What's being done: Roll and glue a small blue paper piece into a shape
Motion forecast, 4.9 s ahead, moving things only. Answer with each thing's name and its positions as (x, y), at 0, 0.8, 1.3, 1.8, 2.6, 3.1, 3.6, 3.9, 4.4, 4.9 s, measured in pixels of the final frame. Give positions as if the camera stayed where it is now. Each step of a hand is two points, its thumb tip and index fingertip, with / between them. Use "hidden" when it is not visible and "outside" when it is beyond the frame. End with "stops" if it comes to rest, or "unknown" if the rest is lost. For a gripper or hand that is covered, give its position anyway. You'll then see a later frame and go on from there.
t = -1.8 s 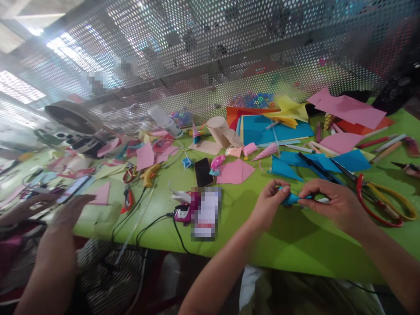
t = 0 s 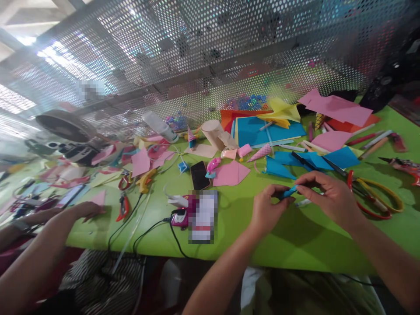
small blue paper piece: (288, 192) (291, 190) (293, 190) (294, 192) (295, 190) (291, 184) (289, 183) (291, 184) (293, 183) (290, 185)
right hand: (296, 186)/(297, 187) (290, 189)/(291, 185) (294, 186)/(295, 184) (291, 191)/(292, 188) (293, 188)/(293, 185) (285, 191)/(292, 191) (288, 189)/(292, 190) stops

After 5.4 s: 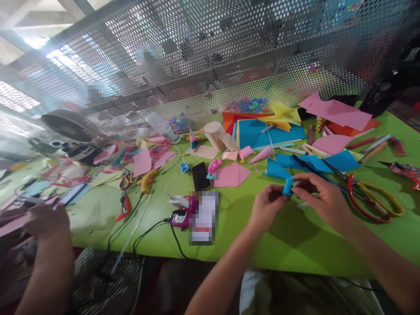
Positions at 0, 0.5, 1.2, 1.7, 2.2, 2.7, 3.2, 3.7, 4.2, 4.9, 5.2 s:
small blue paper piece: (288, 186) (289, 194) (288, 192) (291, 195) (289, 198) (290, 199) (292, 199) (294, 198) (294, 196) (294, 197) (289, 193)
left hand: (292, 198)/(286, 193) (293, 195)/(287, 190) (288, 191)/(286, 191) (283, 191)/(283, 192) (283, 190)/(279, 191) (288, 194)/(285, 192) (285, 191)/(280, 192) stops
right hand: (292, 188)/(291, 182) (290, 192)/(289, 185) (294, 190)/(293, 190) (291, 196)/(288, 192) (292, 195)/(285, 195) (290, 195)/(289, 196) (289, 197)/(284, 195) (292, 195)/(286, 196) stops

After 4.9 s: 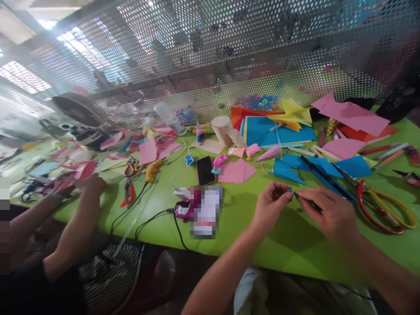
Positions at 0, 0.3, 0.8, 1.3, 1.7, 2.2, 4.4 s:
small blue paper piece: (302, 199) (296, 194) (300, 197) (301, 196) (299, 196) (300, 195) (286, 198)
pink hot glue gun: (414, 179) (414, 179) (414, 179) (414, 179) (414, 179) (414, 179) (395, 200)
right hand: (302, 198)/(294, 197) (301, 198)/(293, 196) (297, 198)/(295, 196) (299, 197)/(298, 196) (297, 197)/(296, 195) (305, 190)/(303, 190) (388, 211)/(381, 223)

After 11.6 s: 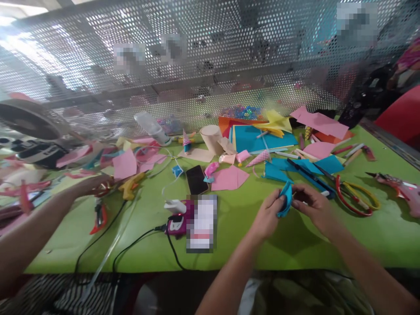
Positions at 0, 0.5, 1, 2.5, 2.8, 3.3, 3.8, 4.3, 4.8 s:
small blue paper piece: (285, 199) (290, 202) (290, 206) (291, 211) (291, 211) (292, 211) (292, 210) (295, 203) (294, 200)
left hand: (289, 195)/(289, 199) (295, 199)/(295, 209) (289, 195)/(287, 211) (288, 214)/(299, 210) (289, 213)/(300, 210) (288, 213)/(296, 215) (288, 213)/(298, 211) (300, 214)/(302, 199) (300, 203)/(298, 199)
right hand: (289, 200)/(287, 192) (293, 200)/(291, 193) (296, 203)/(293, 196) (299, 203)/(298, 202) (299, 202)/(299, 202) (299, 201)/(299, 202) (299, 200)/(300, 201) (305, 196)/(304, 197) (304, 197)/(304, 198)

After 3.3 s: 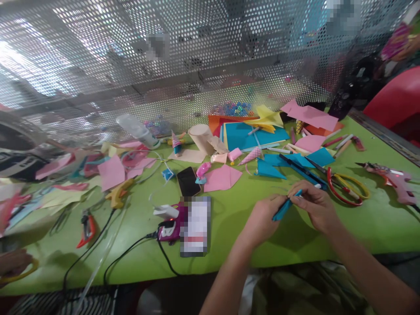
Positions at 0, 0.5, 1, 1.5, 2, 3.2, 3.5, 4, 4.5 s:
small blue paper piece: (284, 207) (284, 207) (286, 200) (285, 196) (285, 195) stops
left hand: (281, 209)/(289, 211) (281, 209)/(291, 207) (291, 211)/(293, 195) (291, 199)/(290, 194) (289, 196)/(290, 197) (287, 193)/(288, 195) stops
right hand: (291, 197)/(291, 198) (291, 196)/(291, 197) (296, 192)/(295, 192) (295, 193)/(295, 194) (294, 193)/(295, 194) (293, 194)/(292, 189) stops

